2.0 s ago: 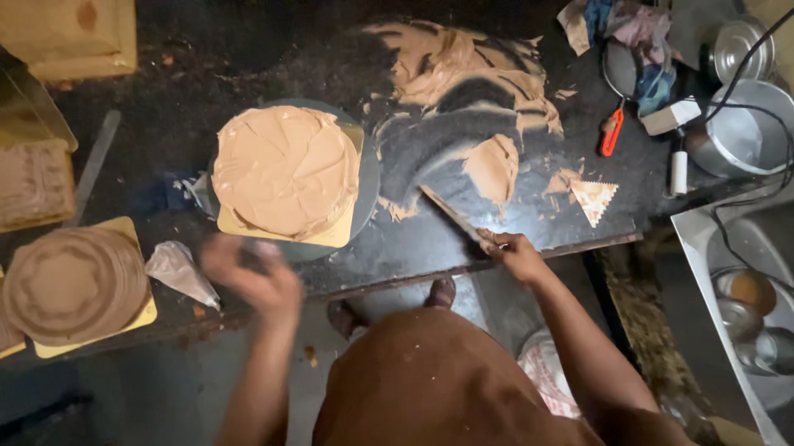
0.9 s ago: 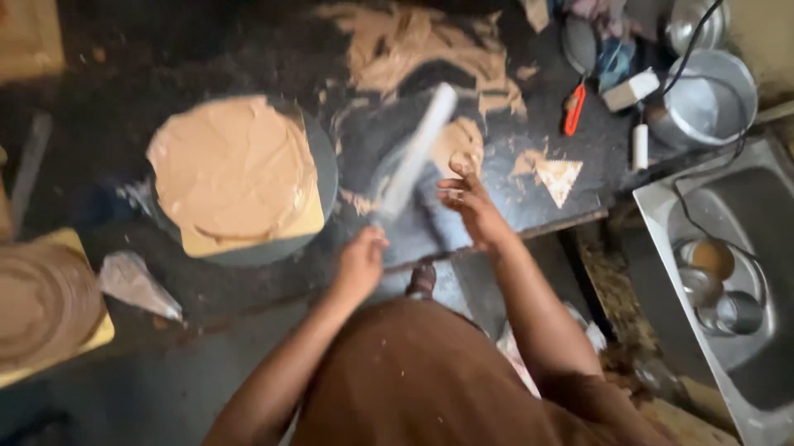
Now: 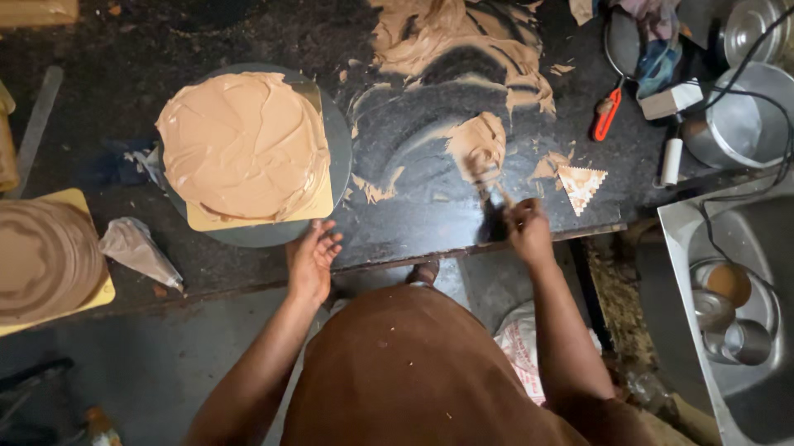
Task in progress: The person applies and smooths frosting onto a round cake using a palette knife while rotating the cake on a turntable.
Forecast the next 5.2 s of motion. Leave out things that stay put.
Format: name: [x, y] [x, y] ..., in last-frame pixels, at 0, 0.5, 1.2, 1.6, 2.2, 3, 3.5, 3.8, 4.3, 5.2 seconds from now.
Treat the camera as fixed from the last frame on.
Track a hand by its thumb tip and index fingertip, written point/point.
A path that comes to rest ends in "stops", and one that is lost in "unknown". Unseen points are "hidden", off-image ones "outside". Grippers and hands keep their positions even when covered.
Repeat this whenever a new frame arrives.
metal palette knife: [494, 192] [481, 197] [234, 208] [188, 168] [83, 121] [95, 117] [115, 122] [118, 37] [524, 193] [375, 176]
round swirl-frosted cake on gold board: [244, 149] [247, 151] [223, 147] [241, 146] [243, 145] [250, 142] [252, 144] [272, 144] [263, 143] [270, 136]
round grey cake turntable: [257, 156] [258, 158] [222, 164] [237, 160] [240, 156] [247, 153] [250, 154] [269, 157] [263, 153] [272, 150]
left hand: [317, 224]/[325, 219] [268, 240]/[241, 242] [244, 226]/[193, 206] [245, 222]/[223, 197] [248, 222]/[261, 207] [260, 235]/[262, 221] [248, 233]/[255, 219] [253, 230]/[254, 212] [210, 222]/[211, 211] [194, 231]/[210, 212]
right hand: [507, 214]/[512, 220] [493, 203]/[486, 209] [263, 231]/[260, 221] [189, 180]/[178, 170] [112, 185]/[116, 180] [127, 184]/[129, 176] [135, 187]/[140, 181] [96, 61]/[116, 51] [517, 183]/[521, 192] [390, 195]/[387, 198]

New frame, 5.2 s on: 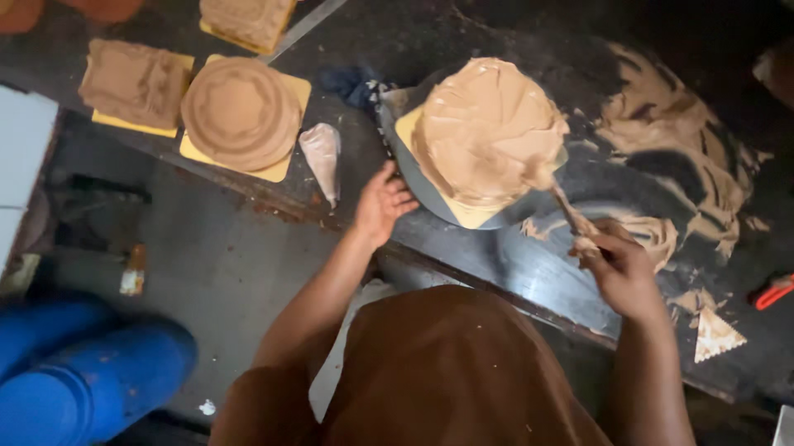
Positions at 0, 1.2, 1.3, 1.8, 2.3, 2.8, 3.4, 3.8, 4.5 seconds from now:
metal palette knife: [577, 223] [449, 77] [453, 79] [468, 19] [466, 35] [463, 69] [471, 76] [473, 91] [486, 105]
round swirl-frosted cake on gold board: [486, 134] [494, 139] [493, 137] [492, 142] [495, 147] [497, 144] [486, 133] [496, 136] [491, 139]
round grey cake turntable: [479, 145] [489, 144] [486, 142] [483, 143] [490, 146] [495, 147] [483, 140] stops
left hand: [383, 171]/[395, 162] [393, 176]/[432, 186] [391, 176]/[430, 186] [395, 177]/[441, 202] [399, 181]/[452, 215] [375, 153]/[422, 178] [359, 151]/[401, 153] [368, 150]/[416, 163] [372, 157]/[416, 172]
right hand: [583, 246]/[574, 247] [427, 138]/[418, 127] [429, 114]/[430, 106] [432, 77]/[440, 78] [431, 73]/[441, 74] [427, 114]/[433, 118] [429, 130]/[435, 133] [436, 144]/[436, 144] [444, 158]/[445, 158]

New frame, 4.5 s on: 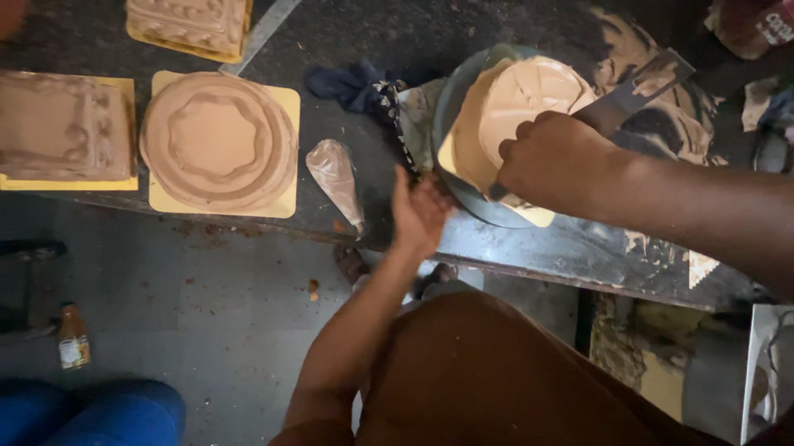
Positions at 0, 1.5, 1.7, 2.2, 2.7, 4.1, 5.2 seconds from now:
metal palette knife: [591, 121] [600, 120] [599, 124] [593, 129] [583, 129] [658, 148] [727, 173]
round swirl-frosted cake on gold board: [524, 133] [525, 128] [521, 134] [527, 136] [519, 149] [524, 149] [582, 169]
left hand: [405, 175]/[451, 181] [405, 171]/[452, 174] [383, 163]/[431, 157] [393, 159]/[435, 173] [396, 170]/[432, 158] [479, 212]/[485, 185] [662, 282]/[647, 261]
right hand: [544, 182]/[539, 180] [548, 177]/[545, 176] [550, 177]/[546, 173] [543, 186]/[533, 186] [531, 183]/[529, 179] [673, 181]/[664, 140] [682, 205]/[702, 180]

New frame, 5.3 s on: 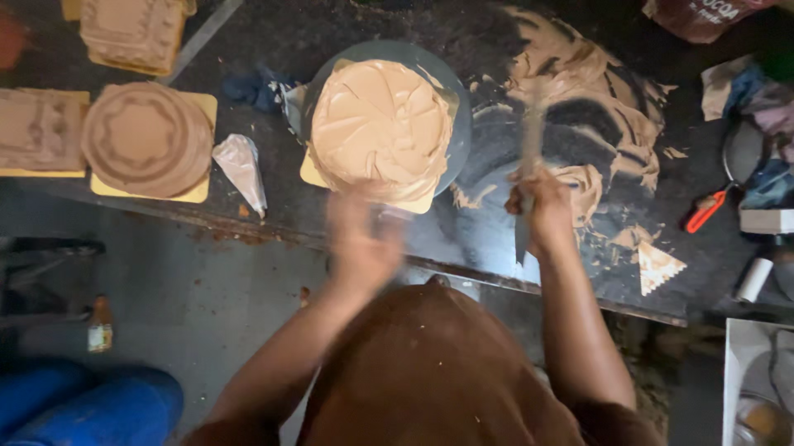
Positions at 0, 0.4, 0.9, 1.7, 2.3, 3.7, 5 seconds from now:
metal palette knife: [528, 167] [483, 181] [529, 263] [474, 195] [491, 215] [524, 207] [475, 212]
round swirl-frosted cake on gold board: [380, 131] [381, 133] [382, 133] [389, 122] [391, 124] [393, 118] [388, 114]
left hand: [392, 216]/[378, 192] [312, 185]/[311, 174] [319, 199]/[318, 191] [334, 187]/[334, 191] [365, 224]/[367, 218] [319, 176]/[323, 165] [275, 162]/[322, 162]
right hand: [536, 171]/[532, 174] [478, 175]/[495, 136] [531, 279]/[525, 256] [477, 181]/[470, 171] [488, 215]/[505, 180] [523, 220]/[516, 215] [473, 218]/[469, 210]

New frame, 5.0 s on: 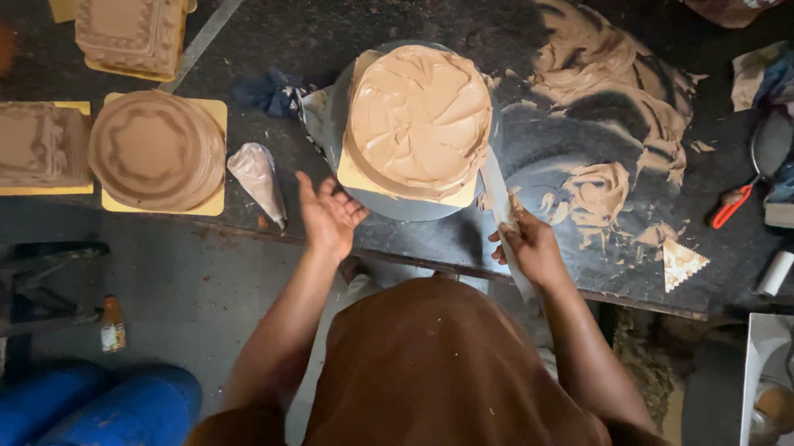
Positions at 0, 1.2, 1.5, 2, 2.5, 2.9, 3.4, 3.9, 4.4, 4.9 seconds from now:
metal palette knife: [506, 221] [505, 226] [508, 229] [509, 234] [507, 258] [530, 288] [515, 198] [507, 229] [503, 237] [503, 238]
left hand: [300, 177]/[346, 172] [313, 194]/[368, 199] [306, 191]/[368, 193] [325, 202]/[391, 201] [324, 195]/[380, 201] [311, 181]/[367, 186] [296, 157]/[351, 161] [301, 193]/[355, 193] [329, 202]/[383, 212] [341, 203]/[401, 215]
right hand: [506, 227]/[499, 218] [504, 240]/[501, 225] [507, 239]/[502, 237] [508, 242]/[503, 233] [525, 281]/[513, 248] [535, 302]/[539, 289] [517, 213]/[512, 204] [510, 244]/[506, 227] [505, 251]/[500, 233] [508, 256]/[504, 237]

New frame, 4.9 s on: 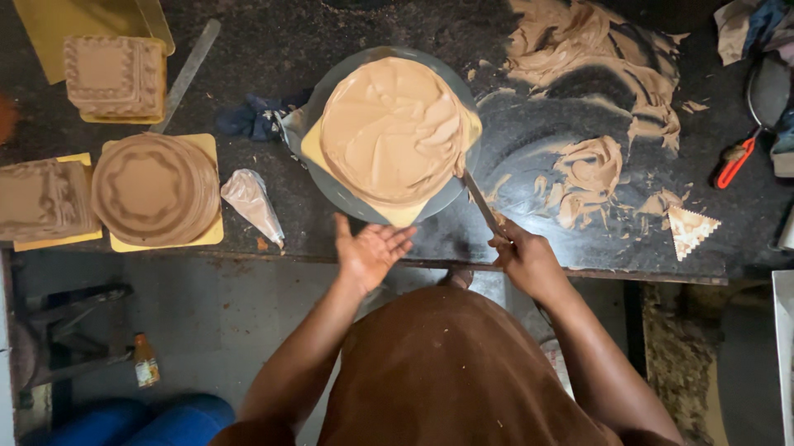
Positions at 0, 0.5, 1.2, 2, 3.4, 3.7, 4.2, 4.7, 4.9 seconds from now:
metal palette knife: [496, 228] [555, 232] [491, 144] [309, 119] [315, 107] [318, 108] [312, 105] [326, 105] [328, 103]
left hand: [333, 214]/[393, 218] [332, 208]/[382, 210] [340, 211]/[403, 206] [322, 198]/[388, 207] [298, 194]/[348, 183] [293, 187]/[350, 175] [278, 186]/[332, 169] [283, 185]/[336, 169] [308, 187]/[354, 177]
right hand: [503, 245]/[497, 227] [551, 272]/[550, 241] [504, 157]/[524, 144] [309, 174]/[311, 171] [319, 164]/[316, 160] [323, 168]/[319, 164] [315, 163]/[315, 161] [326, 171]/[327, 168] [328, 168]/[328, 165]

